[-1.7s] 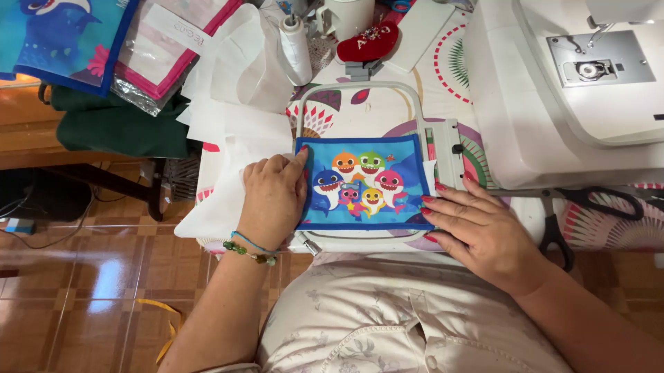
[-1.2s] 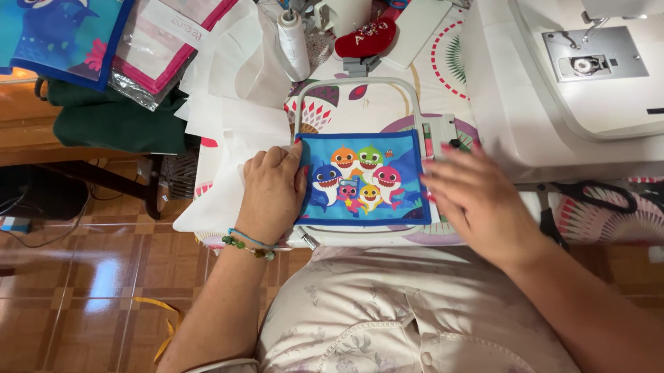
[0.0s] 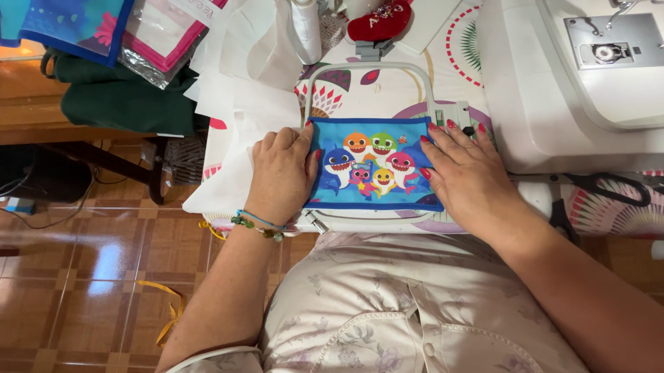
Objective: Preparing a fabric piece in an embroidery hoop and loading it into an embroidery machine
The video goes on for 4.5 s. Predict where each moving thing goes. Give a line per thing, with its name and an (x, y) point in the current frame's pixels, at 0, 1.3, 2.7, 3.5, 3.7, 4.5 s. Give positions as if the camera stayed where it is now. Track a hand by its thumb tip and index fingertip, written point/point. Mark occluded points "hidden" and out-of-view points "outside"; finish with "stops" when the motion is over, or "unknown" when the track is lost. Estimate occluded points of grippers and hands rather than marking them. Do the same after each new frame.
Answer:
grey inner embroidery hoop frame: (612, 52) outside (401, 159) (363, 133) (363, 134) (367, 138)
left hand: (315, 154)/(311, 127) (314, 156)/(311, 129) (314, 155)/(309, 128) (311, 158)/(308, 130) (310, 160)/(305, 143) (310, 159)/(303, 148)
right hand: (427, 171)/(423, 143) outside (408, 279)/(432, 254) (369, 225)/(374, 199) (389, 195)/(380, 182) (418, 171)/(415, 147)

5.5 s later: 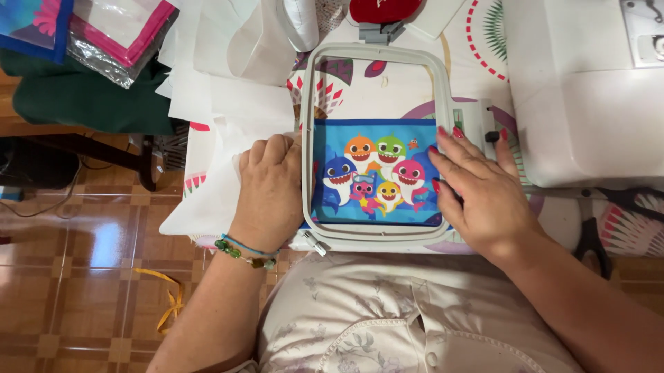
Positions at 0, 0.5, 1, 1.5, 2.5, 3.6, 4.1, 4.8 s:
left hand: (309, 171)/(302, 145) (297, 172)/(304, 133) (295, 157)/(301, 132) (311, 168)/(306, 132) (313, 172)/(305, 135) (318, 90)/(307, 76) (318, 86)/(310, 65) (323, 87)/(308, 69)
right hand: (439, 185)/(433, 155) (450, 183)/(434, 158) (451, 182)/(434, 159) (447, 184)/(434, 157) (449, 188)/(436, 157) (441, 180)/(434, 147) (440, 181)/(435, 150) (402, 109)/(404, 68)

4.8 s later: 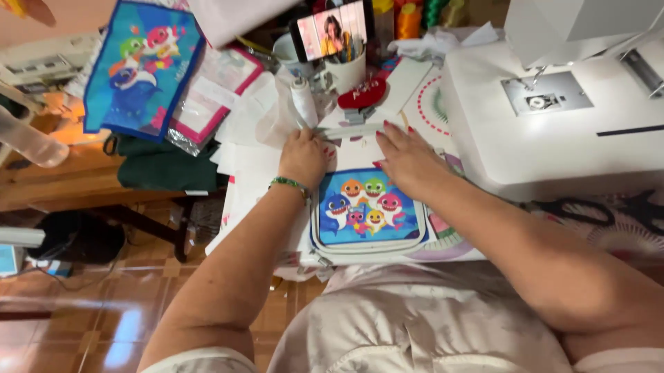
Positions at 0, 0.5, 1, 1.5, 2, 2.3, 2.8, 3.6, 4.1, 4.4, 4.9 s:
blue Baby Shark fabric piece: (364, 207) (364, 207) (364, 207) (364, 207) (364, 207) (367, 211) (350, 194) (357, 211) (360, 213) (365, 207) (363, 207)
left hand: (325, 155)/(314, 144) (329, 158)/(321, 136) (320, 150)/(320, 136) (339, 270)/(327, 237) (345, 253)/(325, 236) (349, 231)/(353, 199) (373, 224)/(382, 198) (390, 253)/(398, 209) (392, 248)/(400, 206) (393, 237)/(405, 200) (330, 268)/(323, 248)
right hand: (381, 162)/(379, 136) (366, 174)/(351, 152) (366, 226)/(342, 198) (403, 218)/(396, 212) (395, 253)/(396, 236) (387, 228)/(385, 229) (357, 208)/(350, 183) (426, 257)/(411, 252) (429, 257)/(410, 243) (429, 252)/(422, 243) (427, 253)/(417, 238)

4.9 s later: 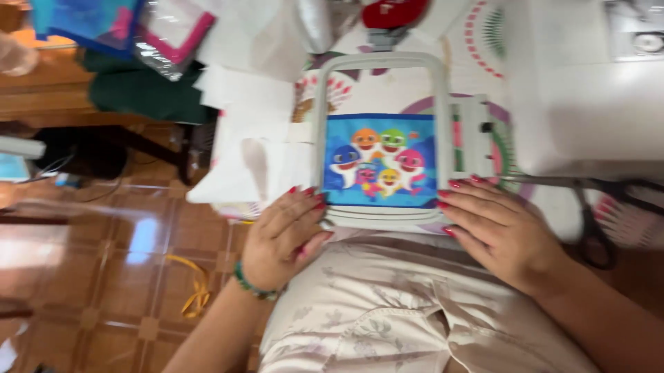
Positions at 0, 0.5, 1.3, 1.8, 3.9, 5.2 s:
blue Baby Shark fabric piece: (379, 161) (379, 161) (374, 162) (365, 153) stops
grey inner embroidery hoop frame: (380, 139) (380, 139) (375, 138) (371, 135) (371, 135) (351, 140)
left hand: (330, 236)/(324, 213) (318, 235)/(305, 199) (362, 249)/(361, 196) (330, 229)/(317, 181) (327, 228)/(300, 184) (310, 231)/(297, 199)
right hand: (449, 230)/(439, 210) (437, 225)/(436, 201) (413, 237)/(399, 198) (452, 219)/(443, 192) unknown

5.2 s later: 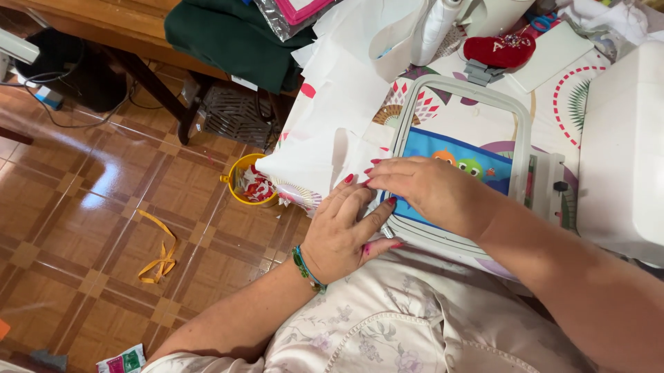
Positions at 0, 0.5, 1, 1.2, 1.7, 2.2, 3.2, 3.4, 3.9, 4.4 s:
blue Baby Shark fabric piece: (456, 171) (456, 171) (456, 171) (456, 171) (456, 171) (456, 171) (469, 176) (471, 180) (452, 184) (449, 199)
grey outer embroidery hoop with bracket: (456, 169) (456, 169) (456, 169) (456, 169) (456, 169) (456, 169) (460, 169) (459, 173) (439, 176) (425, 172)
grey inner embroidery hoop frame: (456, 164) (462, 162) (461, 164) (464, 160) (476, 165) (493, 167) (471, 165) (468, 169) (447, 173) (430, 170)
small grey hoop clip: (380, 193) (380, 190) (380, 191) (384, 188) (411, 232) stops
small grey hoop clip: hidden hidden hidden hidden (463, 178) (577, 233) (546, 248) (542, 240) (531, 223) (550, 184)
white stabilizer sheet: (327, 140) (327, 140) (327, 140) (327, 140) (327, 140) (327, 140) (327, 140) (338, 136) (330, 140) (327, 110)
left hand: (399, 241)/(393, 205) (404, 237)/(395, 205) (404, 235)/(396, 203) (404, 235)/(397, 203) (411, 242)/(403, 206) (433, 255)/(428, 208) (483, 252)/(514, 213) (487, 261)/(515, 210) (502, 260)/(508, 201) (489, 165)/(508, 144)
right hand: (394, 187)/(373, 188) (398, 187)/(376, 183) (397, 184)/(381, 184) (400, 184)/(382, 184) (465, 195)/(455, 175) (575, 242)/(593, 230) (566, 251)/(544, 229) (534, 243)/(527, 220) (519, 219)/(526, 203) (536, 187)/(545, 167)

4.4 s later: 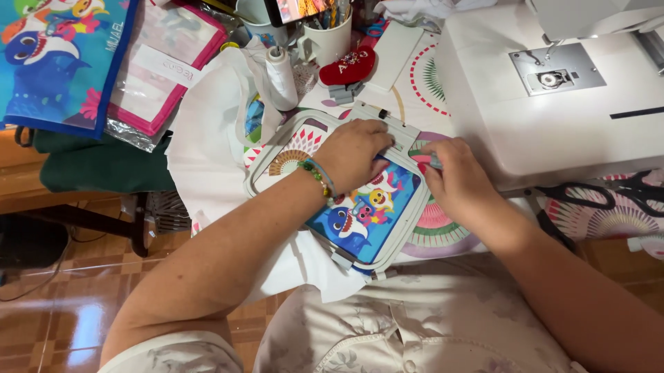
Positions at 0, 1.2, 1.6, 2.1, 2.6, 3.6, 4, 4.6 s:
small grey hoop clip: (435, 161) (426, 156) (417, 145) (415, 150) (413, 156) (407, 157) (410, 161) (410, 165)
left hand: (385, 165)/(390, 141) (386, 158)/(391, 154) (394, 178)/(395, 150) (392, 162)/(395, 144) (390, 160)/(407, 145) (389, 161)/(409, 149) (391, 160)/(406, 150) (392, 163)/(413, 146)
right hand: (425, 168)/(424, 148) (416, 157)/(422, 151) (419, 151)/(417, 139) (421, 156)/(415, 145) (419, 168)/(416, 152) (420, 164)/(415, 152) (419, 170)/(416, 154) (419, 176)/(413, 158)

